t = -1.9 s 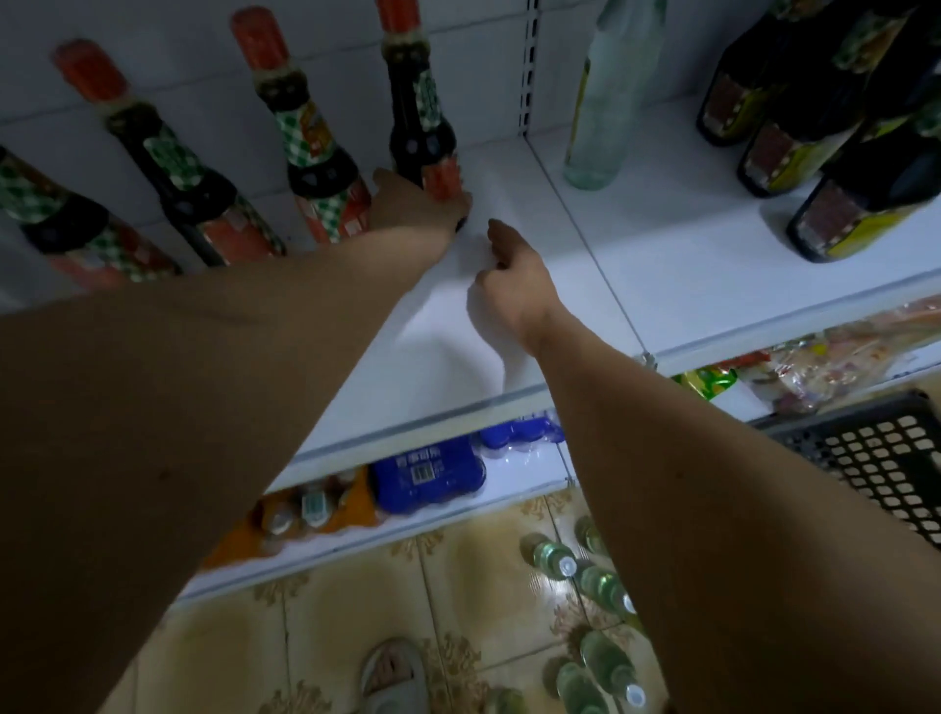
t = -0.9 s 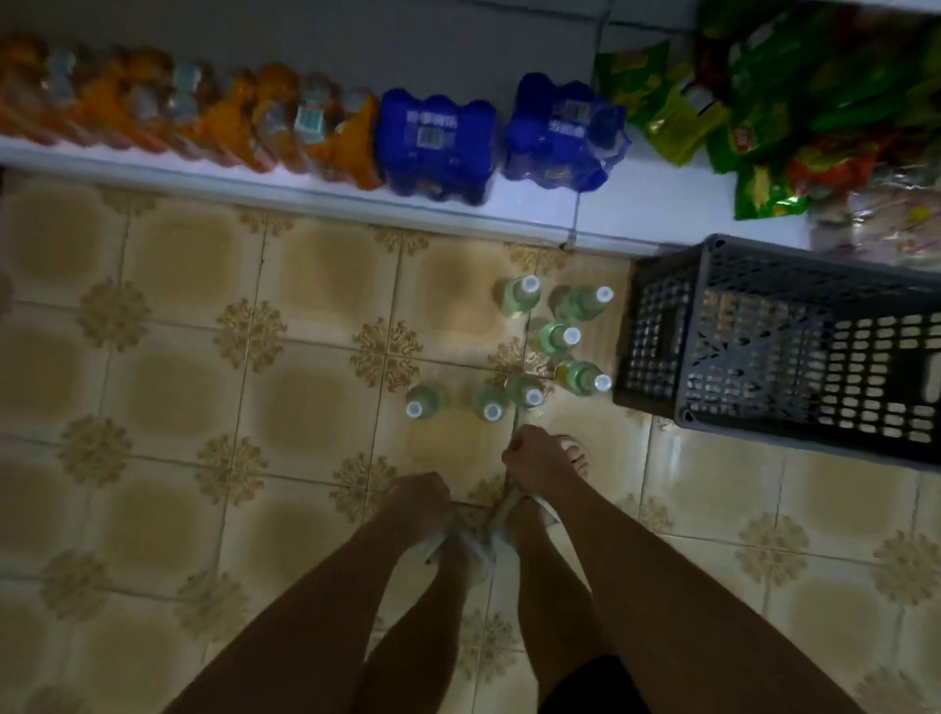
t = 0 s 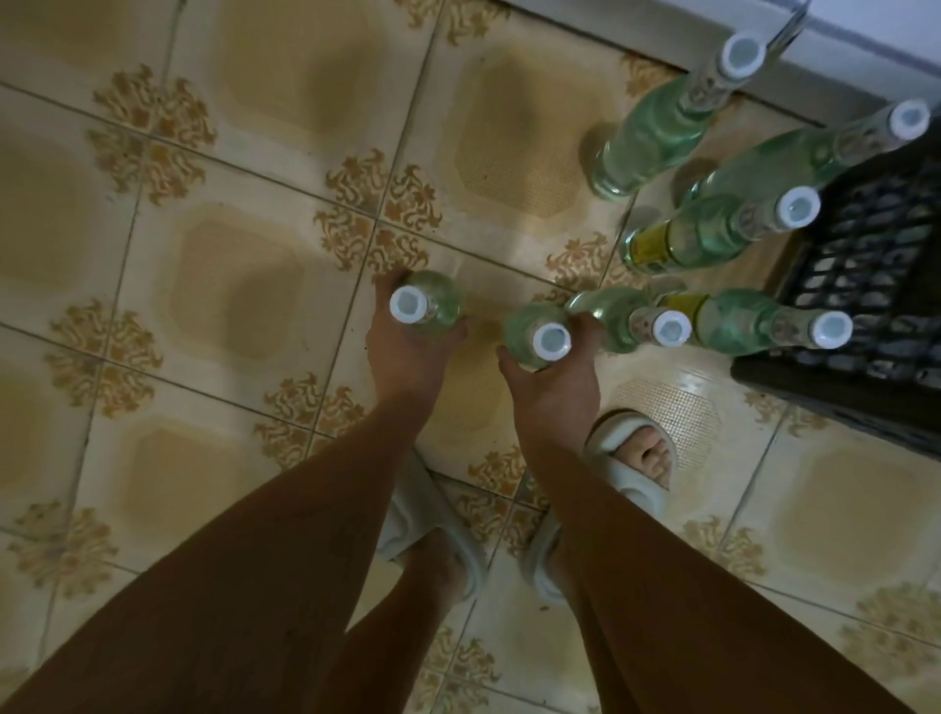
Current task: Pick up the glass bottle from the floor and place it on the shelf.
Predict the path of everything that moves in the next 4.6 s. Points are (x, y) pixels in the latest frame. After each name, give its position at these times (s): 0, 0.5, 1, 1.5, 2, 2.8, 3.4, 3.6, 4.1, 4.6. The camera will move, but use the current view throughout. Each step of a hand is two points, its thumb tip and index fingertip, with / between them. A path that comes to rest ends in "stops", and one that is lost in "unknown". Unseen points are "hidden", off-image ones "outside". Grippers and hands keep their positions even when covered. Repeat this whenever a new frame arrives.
clear glass bottle with white cap: (423, 302) (375, 175) hidden hidden hidden hidden hidden hidden hidden hidden
clear glass bottle with white cap: (538, 336) (586, 297) hidden hidden hidden hidden hidden hidden hidden hidden
left hand: (468, 321)/(415, 283) (458, 168)/(335, 72) unknown
right hand: (502, 348)/(571, 311) (483, 329)/(633, 232) unknown

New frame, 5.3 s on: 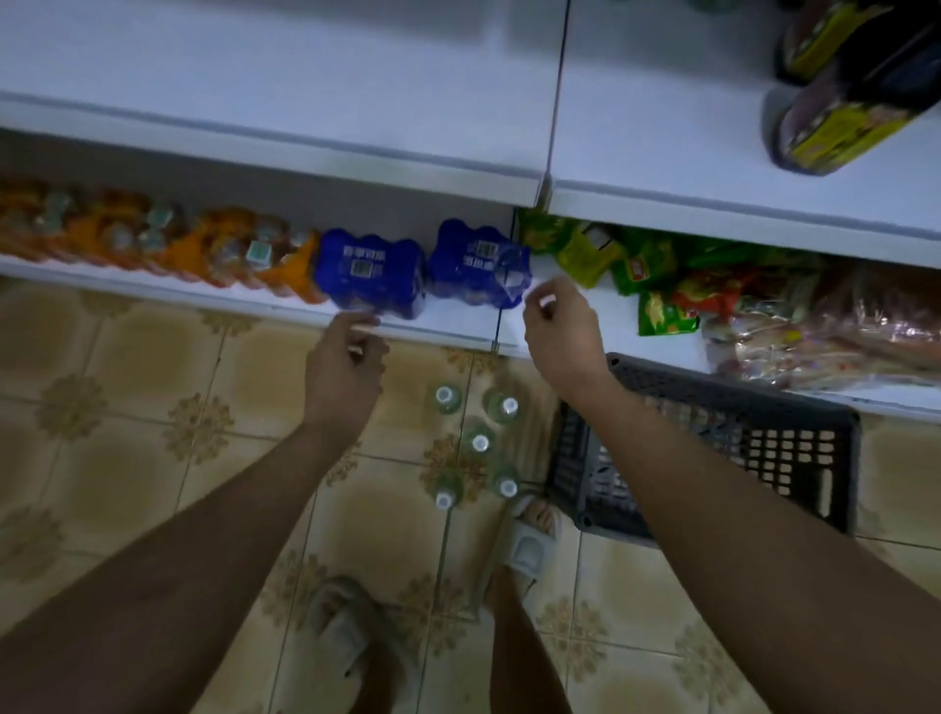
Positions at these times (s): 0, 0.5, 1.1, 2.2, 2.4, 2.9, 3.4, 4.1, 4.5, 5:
clear glass bottle with white cap: (445, 397) (445, 397) (447, 396) (351, 226) outside outside outside outside outside outside
clear glass bottle with white cap: (501, 403) (501, 403) (505, 406) (542, 253) (576, 55) outside outside outside outside outside
left hand: (377, 349)/(383, 335) (447, 434)/(421, 400) (466, 409)/(441, 391) (399, 238)/(370, 156) (418, 16)/outside outside outside outside outside (439, 318)/(444, 303)
right hand: (533, 314)/(529, 316) (506, 434)/(520, 407) (493, 421)/(503, 394) (508, 277)/(558, 189) (515, 61)/outside outside outside outside outside (543, 337)/(537, 325)

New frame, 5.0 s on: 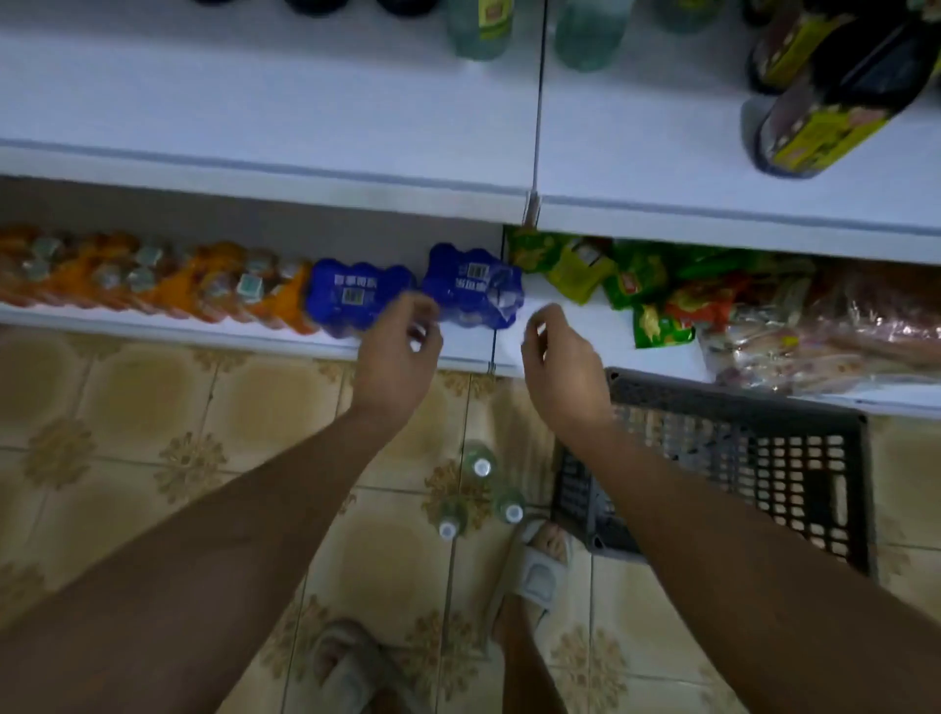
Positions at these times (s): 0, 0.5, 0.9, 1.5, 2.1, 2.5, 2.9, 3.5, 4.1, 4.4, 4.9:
clear glass bottle with white cap: (478, 461) (478, 461) (482, 465) (454, 434) (443, 317) outside outside outside outside outside outside
clear glass bottle with white cap: (507, 505) (507, 505) (508, 506) (527, 474) (572, 365) (704, 86) outside outside outside outside outside
left hand: (434, 340)/(438, 324) (468, 497)/(469, 443) (491, 493)/(489, 454) (467, 462)/(457, 426) (471, 345)/(452, 277) (521, 52)/outside outside outside outside outside (436, 95)/(393, 76)
right hand: (540, 354)/(534, 342) (515, 534)/(509, 481) (495, 524)/(508, 484) (503, 485)/(530, 466) (532, 379)/(587, 342) (621, 129)/(714, 57) outside outside outside outside (635, 104)/(612, 125)

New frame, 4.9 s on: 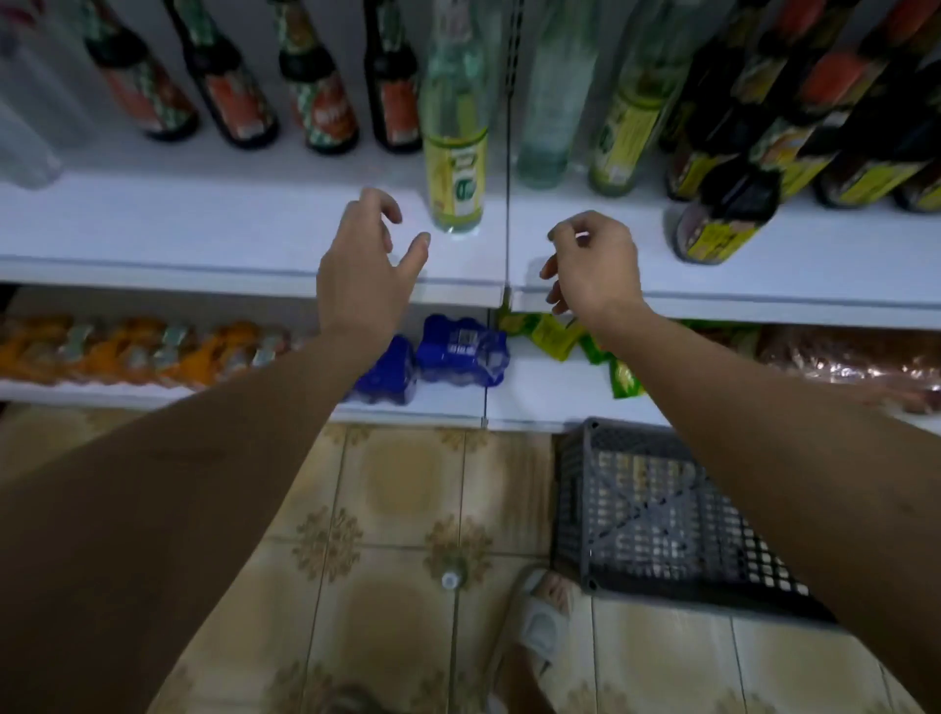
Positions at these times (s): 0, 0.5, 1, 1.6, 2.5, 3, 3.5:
clear glass bottle with white cap: (451, 573) (451, 573) (453, 575) (457, 531) (556, 223) (557, 132) (565, 123)
left hand: (427, 231)/(396, 219) (392, 553)/(413, 527) (457, 596)/(451, 547) (463, 540)/(458, 517) (584, 182)/(588, 151) (590, 91)/(584, 57) (595, 74)/(574, 44)
right hand: (571, 229)/(557, 242) (463, 529)/(465, 512) (450, 593)/(450, 549) (447, 566)/(456, 520) (509, 298)/(562, 244) (518, 201)/(556, 161) (525, 194)/(558, 155)

